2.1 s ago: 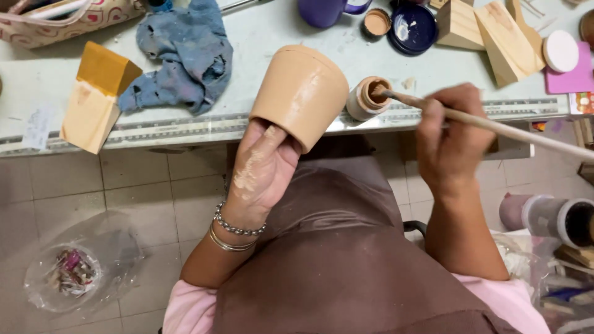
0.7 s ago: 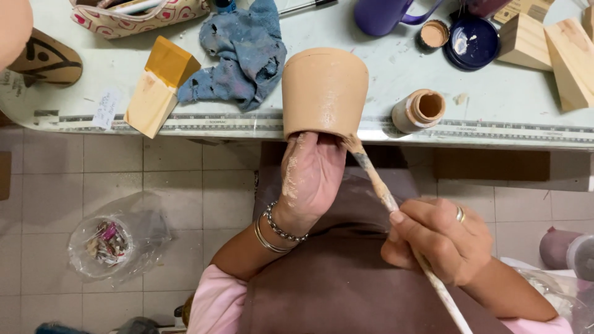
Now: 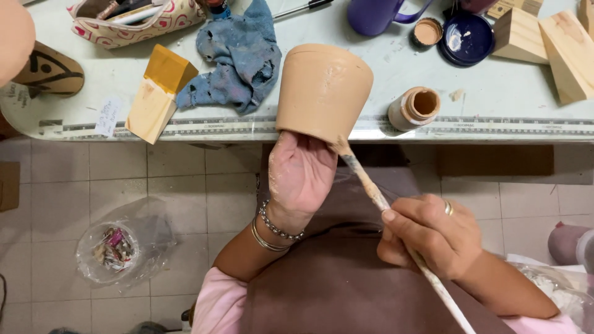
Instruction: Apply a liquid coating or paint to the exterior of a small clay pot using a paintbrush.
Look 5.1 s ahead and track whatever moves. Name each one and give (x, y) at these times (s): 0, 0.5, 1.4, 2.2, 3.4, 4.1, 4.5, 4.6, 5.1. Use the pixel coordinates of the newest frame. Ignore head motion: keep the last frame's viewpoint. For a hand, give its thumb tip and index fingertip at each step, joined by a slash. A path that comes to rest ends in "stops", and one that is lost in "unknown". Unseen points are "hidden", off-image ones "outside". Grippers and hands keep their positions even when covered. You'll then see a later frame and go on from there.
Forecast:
small peach clay pot: (324, 94) (323, 94) (320, 94) (315, 93) (312, 97) (325, 102) (347, 108) (347, 108) (360, 118)
long white paintbrush: (407, 237) (383, 238) (394, 242) (426, 241) (442, 244) (436, 248) (422, 247) (425, 246) (566, 201)
left hand: (290, 125)/(308, 103) (290, 125)/(304, 105) (287, 122)/(305, 98) (285, 128)/(297, 102) (319, 135)/(310, 102) (342, 148)/(342, 153) (345, 147)/(349, 135) (342, 145)/(347, 133) (328, 125)/(334, 111)
right hand: (386, 226)/(390, 212) (373, 225)/(376, 222) (378, 238)/(387, 222) (394, 217)/(398, 217) (406, 222)/(409, 206) (409, 242)/(419, 223) (403, 237)/(411, 227) (408, 235)/(415, 225) (549, 195)/(552, 170)

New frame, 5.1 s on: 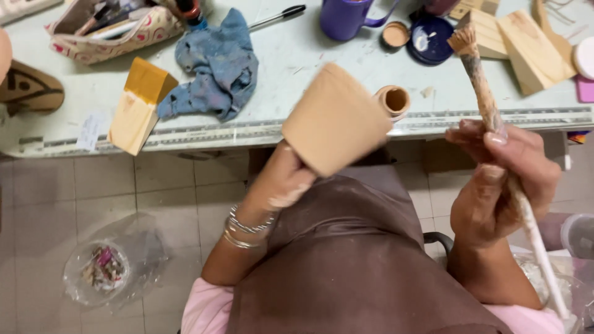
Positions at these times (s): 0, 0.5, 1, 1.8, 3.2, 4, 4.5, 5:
small peach clay pot: (336, 119) (316, 148) (290, 86) (289, 106) (302, 110) (298, 109) (303, 109) (308, 112)
long white paintbrush: (510, 176) (489, 167) (524, 188) (407, 239) (406, 242) (507, 181) (459, 137) (475, 128)
left hand: (306, 127)/(311, 113) (295, 121)/(301, 105) (297, 129)/(297, 101) (312, 155)/(314, 151) (314, 153)/(313, 150) (311, 152)/(308, 154) (314, 151)/(310, 156) (319, 155)/(320, 155)
right hand: (496, 172)/(497, 150) (400, 223)/(448, 191) (520, 198)/(524, 140) (370, 199)/(378, 195) (375, 219)/(378, 204) (452, 141)/(451, 136) (416, 110)/(417, 112) (428, 102)/(430, 105)

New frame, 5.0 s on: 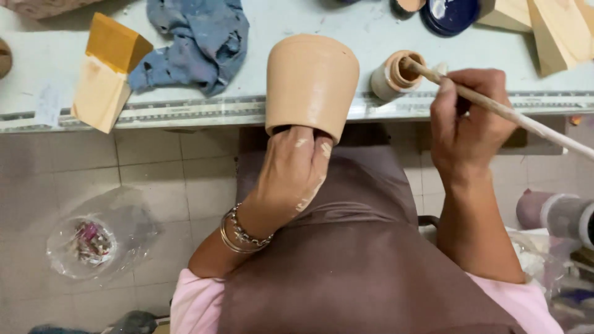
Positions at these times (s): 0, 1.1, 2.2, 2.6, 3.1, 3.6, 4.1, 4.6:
small peach clay pot: (311, 85) (309, 87) (311, 92) (320, 94) (316, 95) (320, 98) (318, 96) (317, 94)
long white paintbrush: (506, 112) (453, 240) (376, 242) (383, 243) (478, 215) (459, 250) (472, 251) (461, 249)
left hand: (322, 137)/(323, 137) (316, 140)/(316, 146) (322, 144)/(324, 146) (326, 149)/(326, 158) (325, 154)/(330, 157) (327, 147)/(339, 135) (325, 149)/(351, 142) (317, 150)/(330, 155)
right hand: (454, 79)/(454, 82) (397, 199)/(402, 188) (355, 222)/(363, 214) (362, 221)/(363, 217) (446, 198)/(448, 187) (403, 218)/(401, 204) (415, 217)/(417, 200) (412, 216)/(416, 195)

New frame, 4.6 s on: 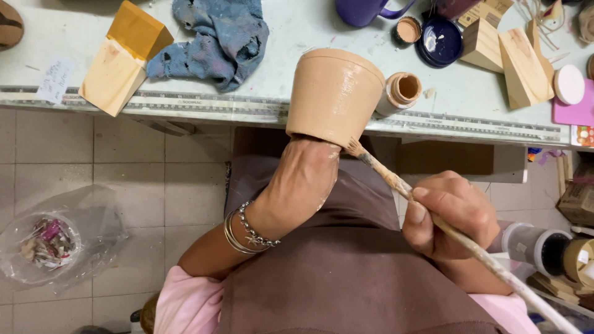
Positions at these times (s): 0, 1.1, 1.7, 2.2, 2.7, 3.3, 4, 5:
small peach clay pot: (334, 98) (333, 106) (339, 111) (340, 112) (358, 111) (358, 107) (343, 98) (353, 98)
long white paintbrush: (459, 238) (380, 240) (395, 246) (405, 246) (506, 246) (434, 247) (400, 249) (448, 121)
left hand: (329, 149)/(341, 155) (342, 157)/(333, 164) (337, 163)/(341, 165) (341, 167)/(339, 174) (337, 148)/(355, 141) (338, 136)/(349, 100) (307, 105)/(322, 92) (315, 113)/(327, 91)
right hand: (416, 209)/(420, 191) (364, 227)/(371, 218) (374, 226)/(382, 217) (381, 224)/(390, 217) (510, 260)/(523, 238) (412, 230)/(422, 218) (370, 241)/(378, 221) (346, 162)/(426, 114)

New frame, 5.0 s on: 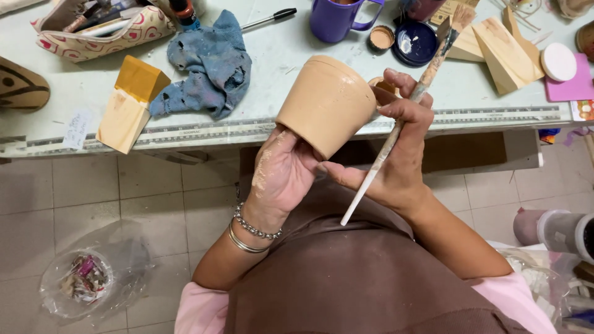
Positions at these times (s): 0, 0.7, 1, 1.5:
small peach clay pot: (326, 106) (335, 107) (325, 102) (304, 87)
long white paintbrush: (407, 114) (414, 112) (457, 127) (398, 230)
left hand: (298, 124)/(307, 104) (321, 141)/(327, 120) (299, 129)/(297, 108) (287, 121)/(283, 98)
right hand: (324, 164)/(386, 111) (330, 156)/(392, 111) (381, 167)/(433, 115) (363, 218)/(360, 193)

